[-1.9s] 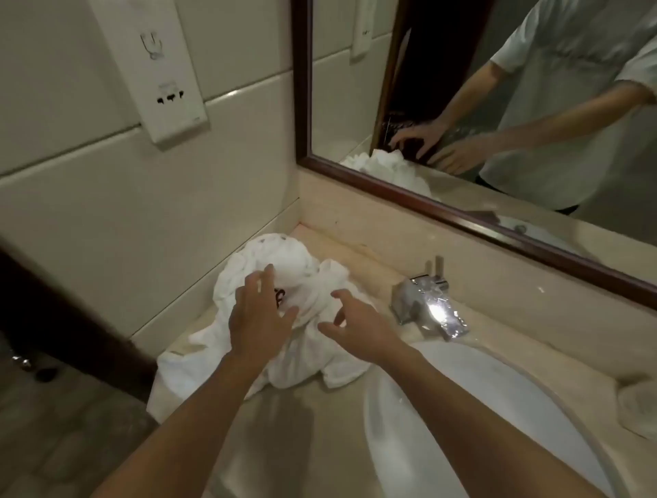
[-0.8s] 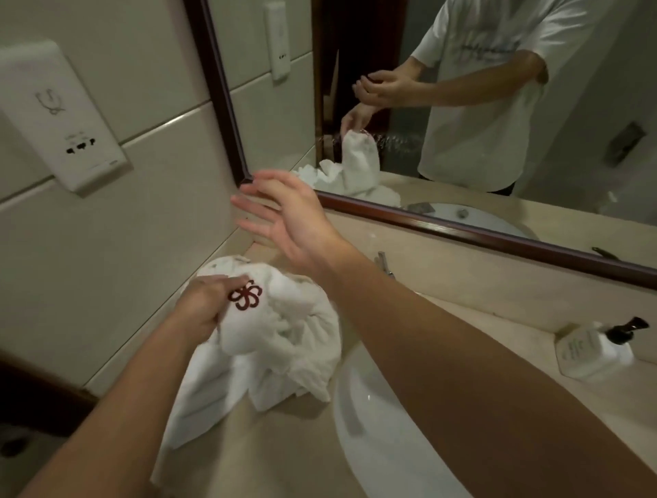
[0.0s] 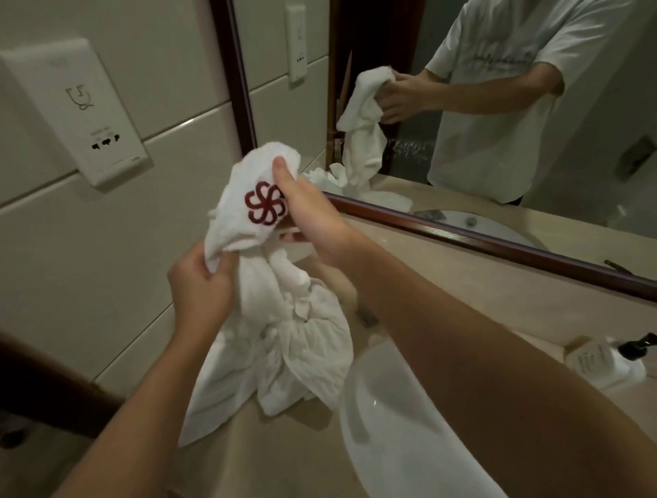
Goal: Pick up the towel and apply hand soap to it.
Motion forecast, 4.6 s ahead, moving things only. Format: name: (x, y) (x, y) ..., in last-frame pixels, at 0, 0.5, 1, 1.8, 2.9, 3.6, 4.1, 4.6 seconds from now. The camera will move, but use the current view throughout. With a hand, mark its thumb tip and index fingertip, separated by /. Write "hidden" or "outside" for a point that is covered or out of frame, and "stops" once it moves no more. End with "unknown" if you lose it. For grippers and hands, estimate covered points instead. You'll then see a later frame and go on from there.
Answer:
white towel with red flower logo: (261, 252) (340, 217) (558, 423) (568, 449) (591, 394) (592, 406) (596, 421) (514, 485)
left hand: (229, 247)/(230, 264) (306, 163)/(327, 152) (580, 413)/(564, 399) (555, 433)/(525, 435) (603, 338)/(608, 346) (603, 335)/(608, 344) (590, 351)/(599, 361) (439, 460)/(459, 464)
right hand: (278, 159)/(266, 182) (400, 114)/(377, 123) (557, 360)/(560, 344) (597, 379)/(591, 370) outside/(652, 336) outside/(652, 334) (653, 411)/(633, 417) (542, 469)/(535, 453)

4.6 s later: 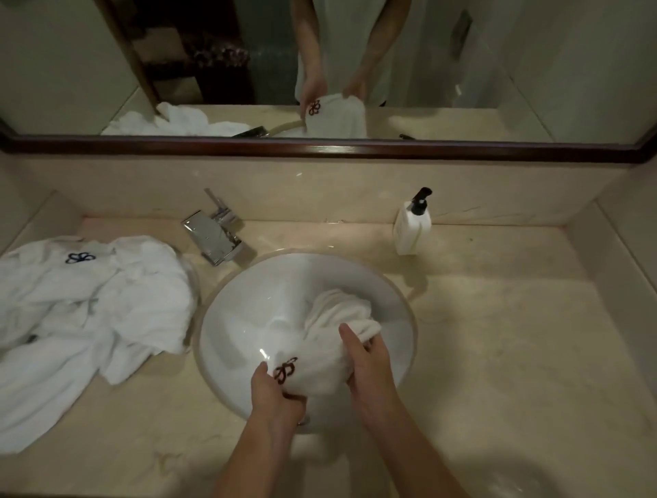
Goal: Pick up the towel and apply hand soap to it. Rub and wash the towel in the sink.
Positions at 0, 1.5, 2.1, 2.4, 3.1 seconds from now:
white towel with red flower logo: (326, 349) (295, 321) (304, 318) (303, 324) (313, 326)
left hand: (272, 356)/(294, 352) (278, 318)/(287, 335) (287, 313)/(305, 329) (284, 319)/(293, 329) (306, 312)/(310, 325)
right hand: (339, 328)/(342, 318) (310, 303)/(311, 306) (296, 304)/(301, 314) (294, 333)/(296, 328) (310, 332)/(302, 336)

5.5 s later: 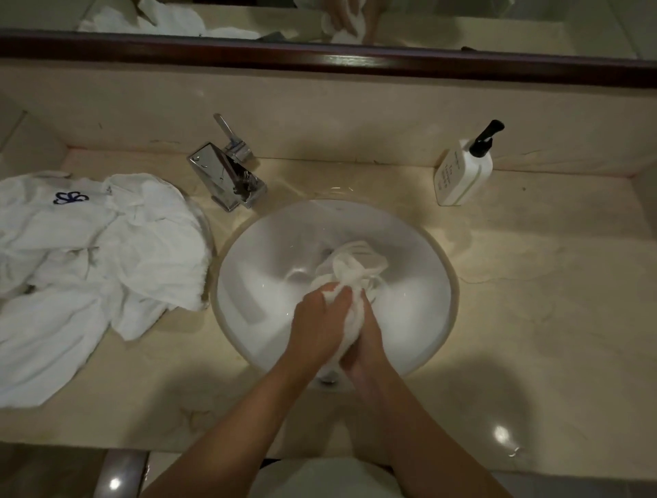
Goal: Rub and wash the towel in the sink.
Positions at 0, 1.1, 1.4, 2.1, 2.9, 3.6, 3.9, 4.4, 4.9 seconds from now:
white towel with red flower logo: (349, 287) (308, 290) (284, 298) (307, 286) (317, 308) (327, 309) (323, 300) (320, 273) (329, 290)
left hand: (345, 283)/(350, 289) (258, 270)/(266, 258) (240, 266)/(247, 260) (287, 255)/(299, 273) (310, 270)/(322, 289) (303, 296)/(298, 307) (305, 268)/(321, 281) (310, 250)/(318, 274) (301, 277)/(299, 294)
right hand: (348, 287)/(326, 291) (359, 287)/(348, 277) (326, 312)/(294, 319) (304, 277)/(290, 287) (327, 254)/(318, 272) (362, 300)/(348, 296) (344, 273)/(327, 284) (328, 246)/(317, 257) (383, 235)/(346, 246)

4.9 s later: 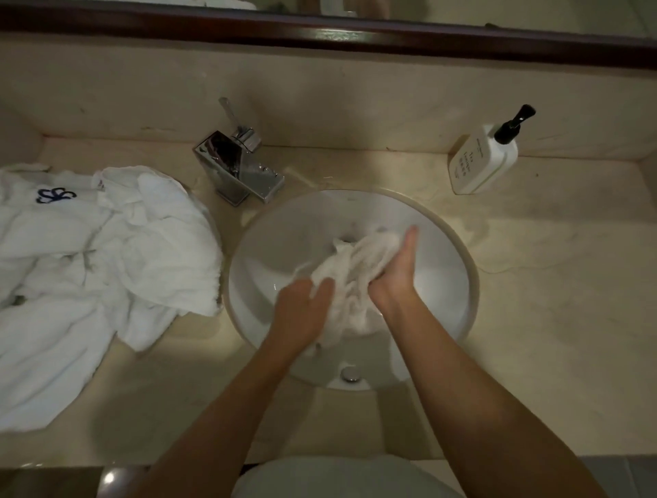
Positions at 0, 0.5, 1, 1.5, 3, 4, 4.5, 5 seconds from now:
white towel with red flower logo: (352, 287) (335, 300) (333, 305) (338, 298) (332, 300) (331, 297) (345, 301) (330, 308)
left hand: (324, 276)/(322, 293) (318, 269)/(329, 283) (317, 248)/(330, 265) (272, 264)/(296, 271) (315, 247)/(329, 259) (308, 262)/(323, 262) (304, 263)/(312, 270) (308, 267)/(326, 277)
right hand: (407, 228)/(364, 240) (343, 281)/(342, 282) (342, 248)/(345, 257) (407, 291)/(379, 282) (330, 247)/(317, 261) (343, 259)/(340, 272) (385, 284)/(364, 276) (338, 284)/(342, 296)

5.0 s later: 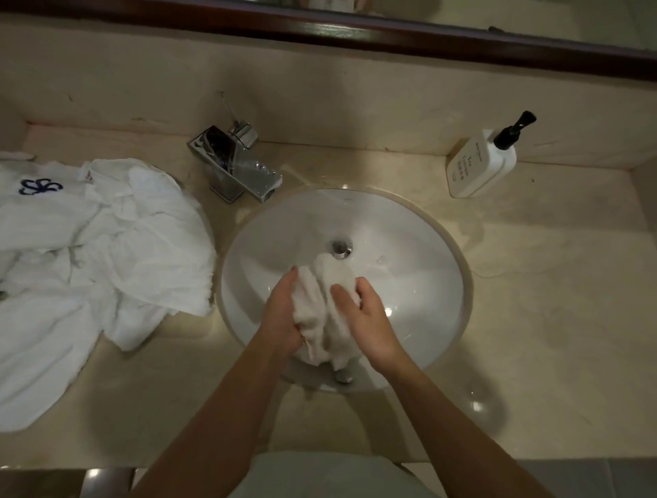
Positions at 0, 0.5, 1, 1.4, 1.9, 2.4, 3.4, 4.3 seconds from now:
white towel with red flower logo: (324, 310) (340, 311) (334, 287) (319, 296) (342, 310) (333, 271) (356, 316) (350, 302)
left hand: (303, 268)/(321, 278) (325, 258)/(340, 268) (289, 253)/(304, 256) (326, 264)/(340, 276) (334, 248)/(344, 260) (313, 257)/(304, 244) (311, 303)/(311, 299) (340, 227)/(356, 245)
right hand: (333, 286)/(338, 298) (350, 241)/(338, 252) (397, 235)/(363, 240) (325, 264)/(324, 278) (345, 245)/(335, 251) (379, 229)/(372, 221) (404, 308)/(400, 297) (360, 228)/(362, 229)

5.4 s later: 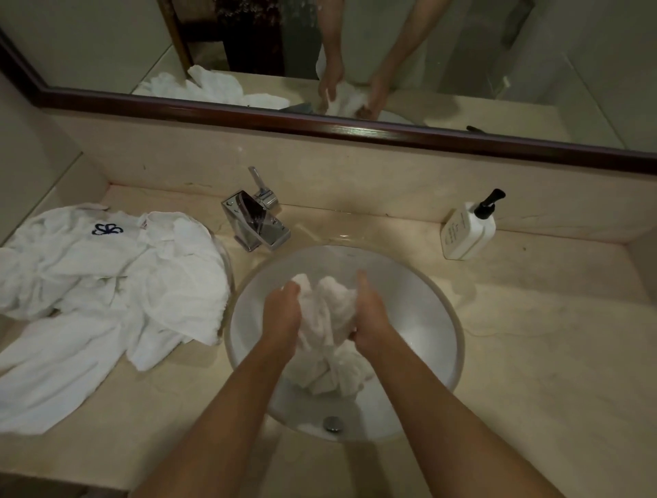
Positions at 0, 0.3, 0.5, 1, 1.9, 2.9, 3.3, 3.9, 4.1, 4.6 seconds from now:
white towel with red flower logo: (326, 334) (324, 351) (328, 340) (338, 335) (325, 336) (320, 324) (329, 332) (333, 342) (330, 345) (317, 360)
left hand: (295, 287)/(308, 296) (282, 314)/(282, 318) (282, 272)/(294, 281) (276, 278)/(282, 288) (319, 302)/(330, 319) (322, 298)/(335, 312) (317, 277)/(327, 297) (331, 306)/(347, 319) (307, 326)/(307, 333) (305, 314)/(314, 325)
right hand: (354, 276)/(333, 292) (376, 354)/(372, 358) (374, 328)/(344, 336) (406, 301)/(381, 298) (352, 269)/(342, 279) (332, 268)/(323, 291) (342, 267)/(328, 283) (356, 280)/(337, 292) (388, 292)/(349, 298) (331, 325)/(313, 335)

